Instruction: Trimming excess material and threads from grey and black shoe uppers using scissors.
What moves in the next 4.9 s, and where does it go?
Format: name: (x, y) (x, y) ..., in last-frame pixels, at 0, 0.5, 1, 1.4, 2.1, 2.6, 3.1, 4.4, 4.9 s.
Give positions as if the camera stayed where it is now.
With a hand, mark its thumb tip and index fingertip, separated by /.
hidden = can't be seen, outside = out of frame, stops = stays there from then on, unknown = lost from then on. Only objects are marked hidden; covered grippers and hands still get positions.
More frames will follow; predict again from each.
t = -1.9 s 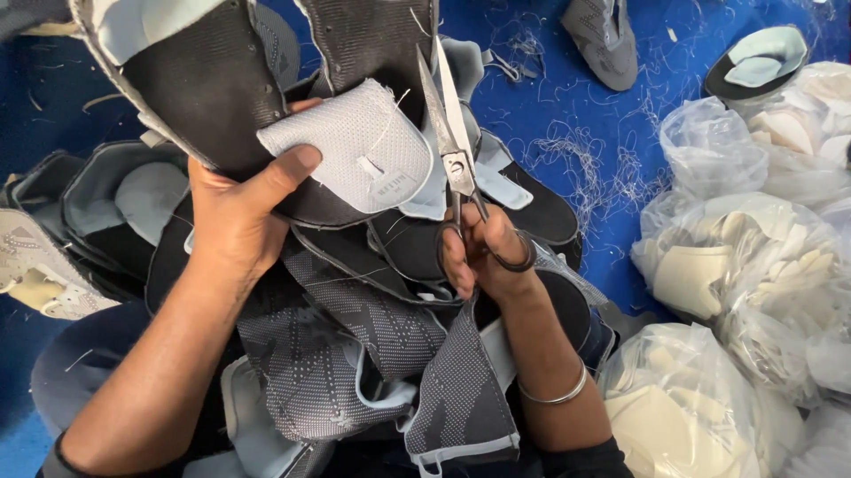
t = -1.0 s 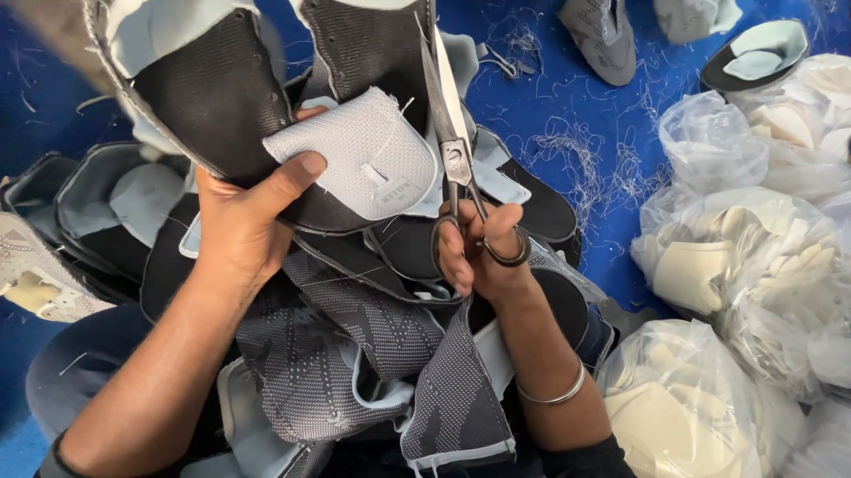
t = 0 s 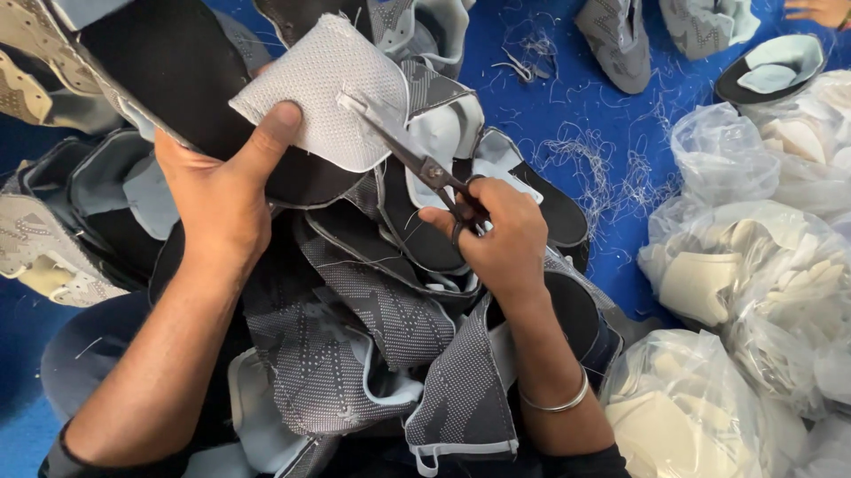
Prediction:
large metal scissors: (431, 173) (423, 171) (424, 170) (429, 171) (428, 170) (424, 172) (426, 176) (465, 194) (461, 192)
grey and black shoe upper: (259, 86) (254, 81) (257, 86) (265, 90) (218, 75) (245, 88) (244, 86) (370, 94) (387, 100)
left hand: (292, 115)/(263, 80) (287, 112)/(259, 76) (288, 116)/(247, 73) (296, 123)/(251, 69) (249, 96)/(195, 43) (275, 110)/(219, 57) (277, 111)/(233, 66) (362, 166)/(349, 121) (375, 179)/(355, 109)
right hand: (420, 218)/(471, 207) (422, 208)/(468, 199) (426, 203)/(468, 196) (437, 196)/(473, 194) (433, 196)/(471, 199) (447, 196)/(469, 195) (412, 213)/(469, 212) (411, 233)/(477, 204) (421, 218)/(480, 223)

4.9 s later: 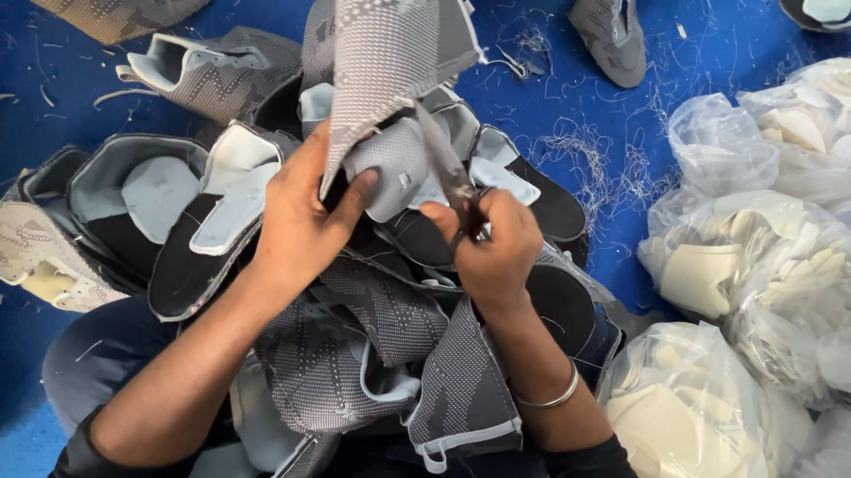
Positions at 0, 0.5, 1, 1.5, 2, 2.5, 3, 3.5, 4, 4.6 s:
large metal scissors: (459, 190) (459, 175) (454, 169) (462, 167) (458, 169) (505, 139) (485, 141) (534, 137) (551, 145) (561, 164)
grey and black shoe upper: (383, 100) (386, 99) (375, 98) (389, 100) (387, 101) (368, 121) (389, 122) (373, 102) (384, 142) (366, 139)
left hand: (373, 178)/(351, 108) (372, 179)/(337, 106) (376, 186)/(359, 127) (379, 181)/(346, 109) (378, 181)/(343, 108) (358, 172)/(346, 128) (369, 186)/(361, 139) (332, 165)/(344, 118) (316, 148)/(270, 74) (204, 132)/(255, 69)
right hand: (419, 216)/(479, 221) (427, 194)/(484, 200) (428, 192)/(484, 216) (425, 197)/(482, 204) (439, 195)/(475, 214) (463, 174)/(486, 192) (447, 181)/(487, 197) (505, 194)/(488, 172) (477, 220)/(463, 167) (463, 213)/(480, 158)

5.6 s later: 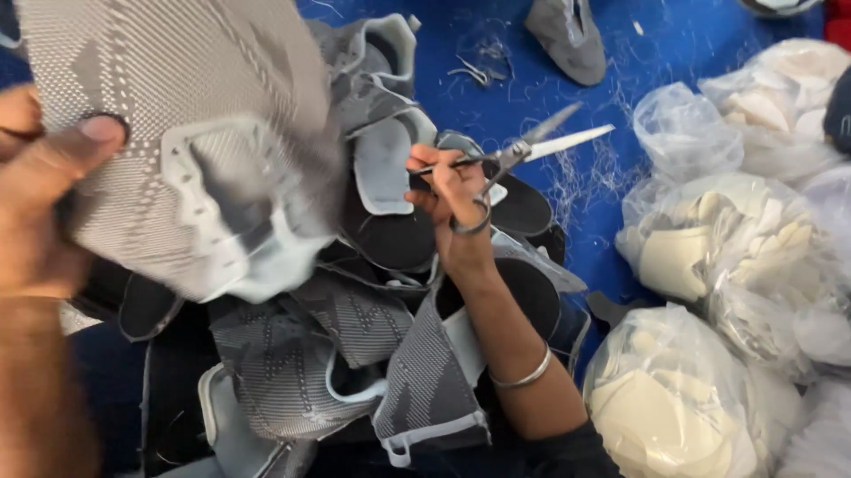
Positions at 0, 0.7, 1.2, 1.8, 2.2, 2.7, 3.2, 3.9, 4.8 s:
large metal scissors: (513, 154) (535, 156) (518, 145) (501, 142) (505, 150) (485, 146) (381, 200) (389, 177) (534, 155)
grey and black shoe upper: (386, 173) (386, 173) (386, 173) (386, 173) (377, 167) (299, 147) (225, 102) (167, 90) (324, 140)
grey and black shoe upper: (508, 197) (508, 197) (508, 197) (508, 197) (480, 192) (430, 183) (328, 174) (339, 169) (339, 169)
left hand: (97, 116)/(104, 76) (364, 202)/(419, 165) (315, 218)/(342, 173) (352, 247)/(343, 179) (344, 277)/(351, 165) (265, 174)/(254, 163) (176, 146)/(173, 134) (140, 126)/(150, 161) (193, 142)/(210, 107)
right hand: (447, 168)/(440, 154) (487, 153)/(471, 152) (467, 163)/(443, 160) (428, 171)/(461, 165) (438, 170)/(420, 158) (432, 181)/(412, 175) (432, 241)/(365, 290) (417, 213)/(389, 257) (444, 208)/(441, 195)

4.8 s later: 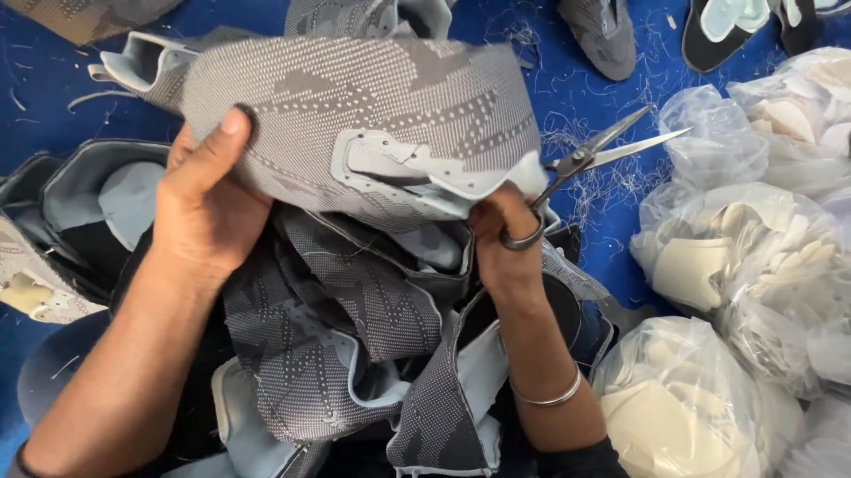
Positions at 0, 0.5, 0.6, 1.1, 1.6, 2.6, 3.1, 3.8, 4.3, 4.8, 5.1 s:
large metal scissors: (573, 163) (589, 157) (588, 154) (462, 144) (391, 179) (432, 162) (373, 209) (373, 217) (373, 212) (376, 208) (452, 157)
grey and black shoe upper: (366, 126) (406, 205) (395, 186) (348, 125) (261, 91) (281, 103) (311, 114) (302, 114) (308, 113) (312, 115) (328, 108)
left hand: (242, 113)/(260, 78) (360, 239)/(365, 188) (354, 214)/(364, 172) (326, 172)/(326, 130) (250, 118)/(247, 90) (245, 126)/(244, 82) (277, 136)/(278, 104) (266, 124)/(274, 99) (275, 127)/(277, 99) (288, 138)/(279, 103) (312, 152)/(312, 125)
right hand: (474, 208)/(471, 195) (515, 163)/(496, 159) (507, 163)/(499, 155) (428, 198)/(435, 199) (389, 227)/(434, 228) (411, 214)/(467, 218) (422, 253)/(412, 292) (429, 252)/(418, 295) (433, 248)/(415, 294) (435, 251)/(419, 290) (416, 237)/(425, 236)

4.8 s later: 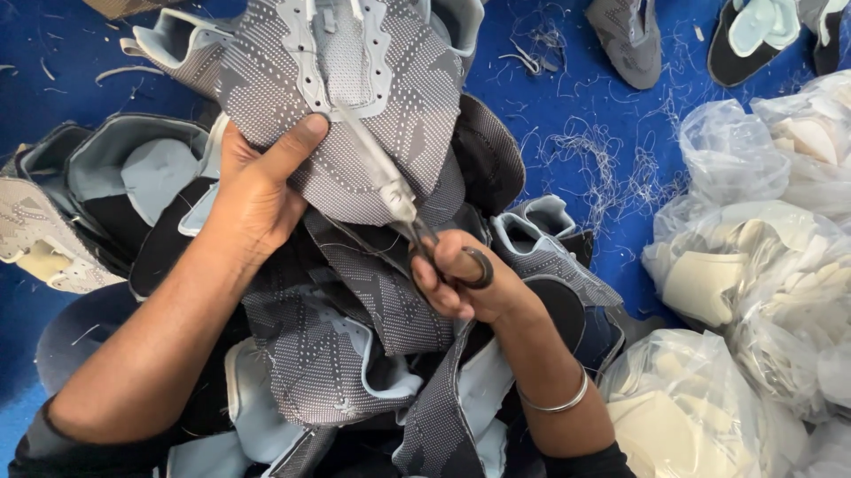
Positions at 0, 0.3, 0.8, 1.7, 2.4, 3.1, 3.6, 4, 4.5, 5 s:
large metal scissors: (399, 202) (477, 155) (561, 177) (532, 169) (439, 184) (413, 193) (423, 189) (422, 186) (422, 198) (556, 190)
grey and black shoe upper: (343, 106) (358, 100) (420, 123) (388, 133) (338, 109) (356, 118) (362, 123) (364, 122) (356, 118) (381, 113)
left hand: (319, 127)/(312, 92) (340, 142)/(340, 116) (391, 199)/(396, 174) (338, 158)/(352, 117) (264, 98)/(286, 68) (274, 108)/(309, 90) (280, 112)/(319, 96) (283, 111)/(322, 98) (277, 106)/(315, 90) (390, 265)/(409, 134)
right hand: (456, 247)/(435, 285) (437, 232)/(444, 233) (459, 210)/(486, 211) (454, 199)/(493, 177) (463, 258)/(428, 258) (485, 249)/(430, 284) (502, 238)/(447, 282) (497, 237)/(443, 279) (492, 258)/(438, 284) (472, 263)/(471, 178)

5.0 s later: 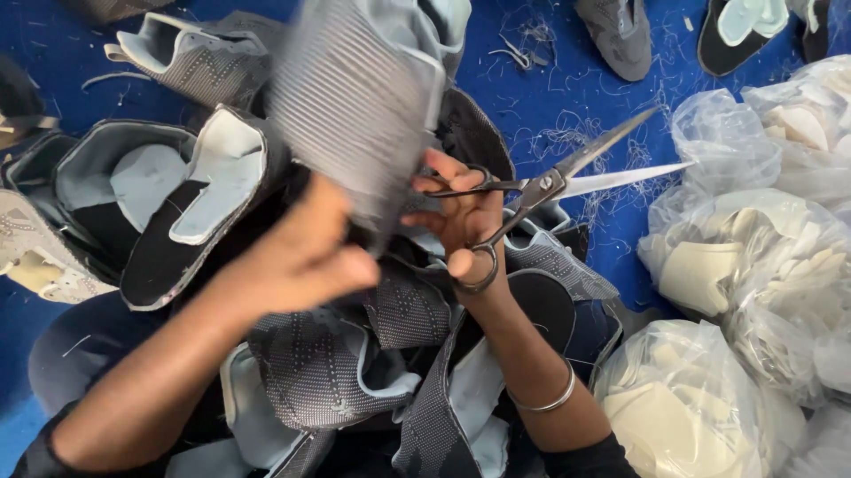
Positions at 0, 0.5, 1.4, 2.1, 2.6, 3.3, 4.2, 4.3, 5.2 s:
large metal scissors: (543, 187) (543, 172) (565, 173) (389, 201) (398, 196) (400, 190) (381, 210) (382, 210) (387, 199)
grey and black shoe upper: (362, 113) (431, 155) (305, 96) (284, 82) (286, 83) (288, 86) (294, 85) (296, 85) (305, 100)
left hand: (374, 268)/(392, 134) (363, 167)/(318, 101) (289, 110)/(284, 71) (279, 112)/(256, 65) (279, 116)/(260, 70) (284, 114)/(269, 71) (306, 134)/(270, 70) (308, 133)/(272, 67) (245, 95)/(284, 71)
right hand: (459, 263)/(458, 177) (460, 222)/(441, 174) (481, 179)/(480, 175) (449, 247)/(419, 290) (467, 233)/(425, 284) (459, 244)/(430, 280) (452, 249)/(423, 292) (452, 251)/(424, 292) (409, 271)/(403, 280)

